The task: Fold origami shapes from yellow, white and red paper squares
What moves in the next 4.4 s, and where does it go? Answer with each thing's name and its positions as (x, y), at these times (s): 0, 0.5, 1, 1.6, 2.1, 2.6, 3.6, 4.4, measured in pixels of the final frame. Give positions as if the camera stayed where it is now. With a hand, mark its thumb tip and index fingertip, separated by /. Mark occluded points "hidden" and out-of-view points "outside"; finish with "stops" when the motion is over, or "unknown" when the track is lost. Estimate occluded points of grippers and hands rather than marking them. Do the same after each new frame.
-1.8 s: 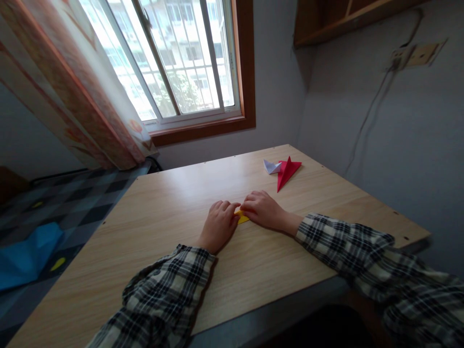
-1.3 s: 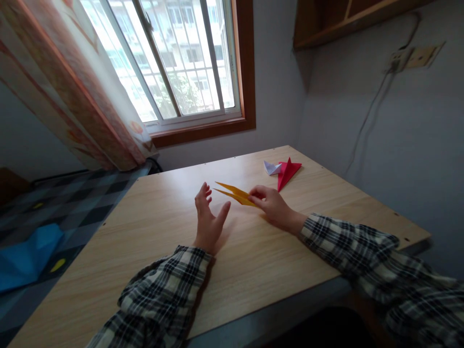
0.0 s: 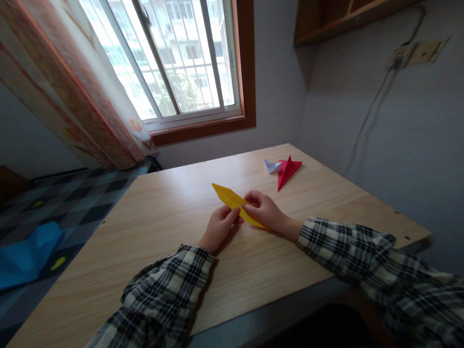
yellow folded origami paper: (238, 204) (230, 202) (227, 198) (240, 213) (240, 219) (243, 226) (244, 234) (250, 244)
left hand: (242, 209)/(243, 216) (240, 209)/(241, 218) (238, 207)/(241, 206) (239, 211)/(242, 216) (239, 208)/(243, 219) unknown
right hand: (241, 206)/(244, 205) (244, 211)/(238, 210) (240, 213)/(230, 206) (240, 210)/(246, 199) (239, 216)/(241, 206) (238, 211)/(239, 216) (239, 216)/(237, 221) (239, 222)/(240, 229)

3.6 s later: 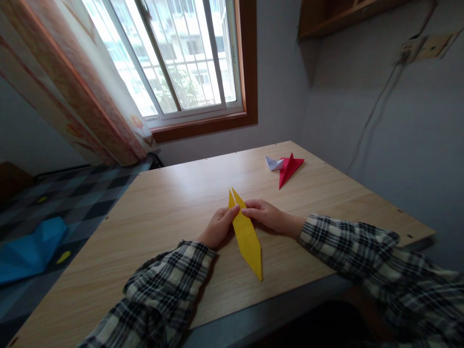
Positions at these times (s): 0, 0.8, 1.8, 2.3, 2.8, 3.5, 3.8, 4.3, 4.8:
yellow folded origami paper: (244, 230) (251, 240) (254, 239) (253, 235) (246, 218) (240, 213) (239, 214) (241, 215) (242, 207)
left hand: (242, 206)/(246, 219) (240, 205)/(241, 217) (235, 201)/(234, 214) (227, 194)/(229, 214) (242, 209)/(240, 220) (236, 203)/(239, 206) (237, 204)/(239, 206) (240, 206)/(242, 207) (239, 205)/(244, 206)
right hand: (240, 213)/(238, 217) (240, 219)/(240, 226) (239, 220)/(243, 227) (240, 223)/(241, 229) (241, 209)/(239, 217) (245, 200)/(249, 210) (243, 210)/(245, 200) (244, 212)/(241, 211) (245, 206)/(244, 205)

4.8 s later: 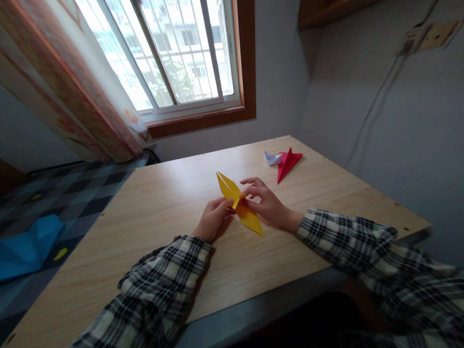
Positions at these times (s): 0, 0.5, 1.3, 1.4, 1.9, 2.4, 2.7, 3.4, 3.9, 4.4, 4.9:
yellow folded origami paper: (239, 202) (240, 204) (239, 207) (240, 208) (244, 218) (244, 219) (246, 214) (242, 202) (243, 205) (235, 196) (239, 199)
left hand: (235, 200)/(240, 201) (238, 204)/(243, 206) (238, 200)/(239, 210) (238, 201)/(239, 211) (237, 200)/(242, 211) (237, 199)/(242, 209) (243, 206)/(242, 215) (231, 198)/(233, 196) (234, 203)/(241, 193) (236, 199)/(239, 200) (237, 200)/(245, 201)
right hand: (241, 202)/(240, 201) (240, 200)/(246, 197) (239, 203)/(247, 198) (240, 202)/(245, 194) (238, 204)/(240, 210) (238, 202)/(240, 212) (240, 197)/(239, 205) (241, 195)/(238, 202) (241, 196)/(239, 205) (243, 193)/(240, 192) (240, 200)/(236, 197)

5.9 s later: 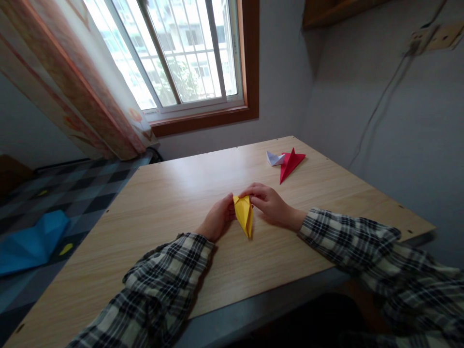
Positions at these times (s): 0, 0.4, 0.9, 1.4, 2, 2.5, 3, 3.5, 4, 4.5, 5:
yellow folded origami paper: (244, 212) (244, 212) (244, 210) (244, 209) (243, 206) (243, 202) (241, 200) (241, 197) (240, 201) (241, 211) (242, 215)
left hand: (237, 196)/(246, 202) (243, 204)/(246, 202) (241, 201)/(243, 200) (243, 203)/(243, 197) (241, 201)/(239, 190) (241, 202)/(239, 191) (239, 200)/(237, 190) (242, 204)/(240, 196) (237, 197)/(238, 198) (238, 199)/(236, 207) (240, 202)/(236, 210)
right hand: (249, 199)/(239, 199) (248, 196)/(242, 199) (243, 196)/(250, 203) (244, 196)/(249, 203) (243, 195)/(246, 202) (244, 194)/(247, 200) (243, 197)/(247, 203) (243, 196)/(248, 201) (242, 206)/(245, 205) (242, 202)/(246, 214) (242, 202)/(246, 214)

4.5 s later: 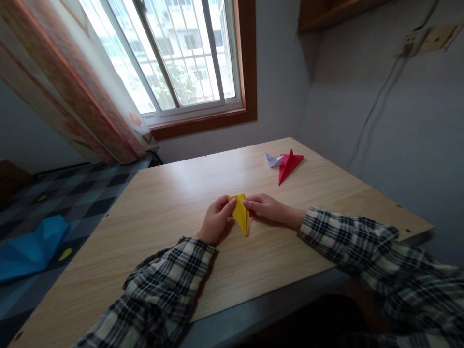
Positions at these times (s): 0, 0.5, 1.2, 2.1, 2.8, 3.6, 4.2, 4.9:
yellow folded origami paper: (241, 213) (242, 217) (244, 211) (242, 211) (243, 204) stops
left hand: (238, 201)/(236, 208) (240, 203)/(236, 212) (240, 201)/(239, 208) (238, 200)/(240, 203) (237, 202)/(239, 201) (244, 208)/(242, 205) (242, 205)/(242, 203) (238, 202)/(232, 199)
right hand: (241, 204)/(246, 215) (242, 204)/(246, 215) (243, 198)/(245, 209) (245, 196)/(249, 204) (242, 203)/(247, 200) (242, 205)/(244, 197) (241, 206)/(240, 192) (242, 203)/(241, 192)

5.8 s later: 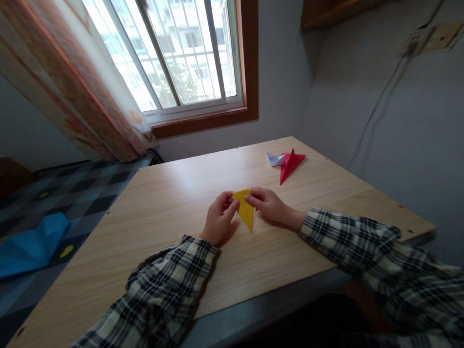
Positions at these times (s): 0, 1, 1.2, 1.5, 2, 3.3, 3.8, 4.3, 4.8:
yellow folded origami paper: (245, 207) (241, 206) (241, 201) (242, 200) (240, 195) (245, 208) (246, 211) (251, 211) (248, 204)
left hand: (239, 201)/(238, 199) (233, 195)/(233, 202) (241, 201)/(237, 198) (243, 202)/(237, 196) (245, 206)/(239, 194) (239, 203)/(239, 209) (238, 199)/(237, 213) (236, 197)/(245, 203) (238, 199)/(236, 200)
right hand: (244, 198)/(250, 205) (241, 203)/(252, 213) (243, 200)/(249, 210) (243, 200)/(248, 209) (243, 199)/(245, 208) (243, 199)/(247, 210) (243, 202)/(248, 212) (244, 197)/(248, 205) (248, 189)/(248, 200)

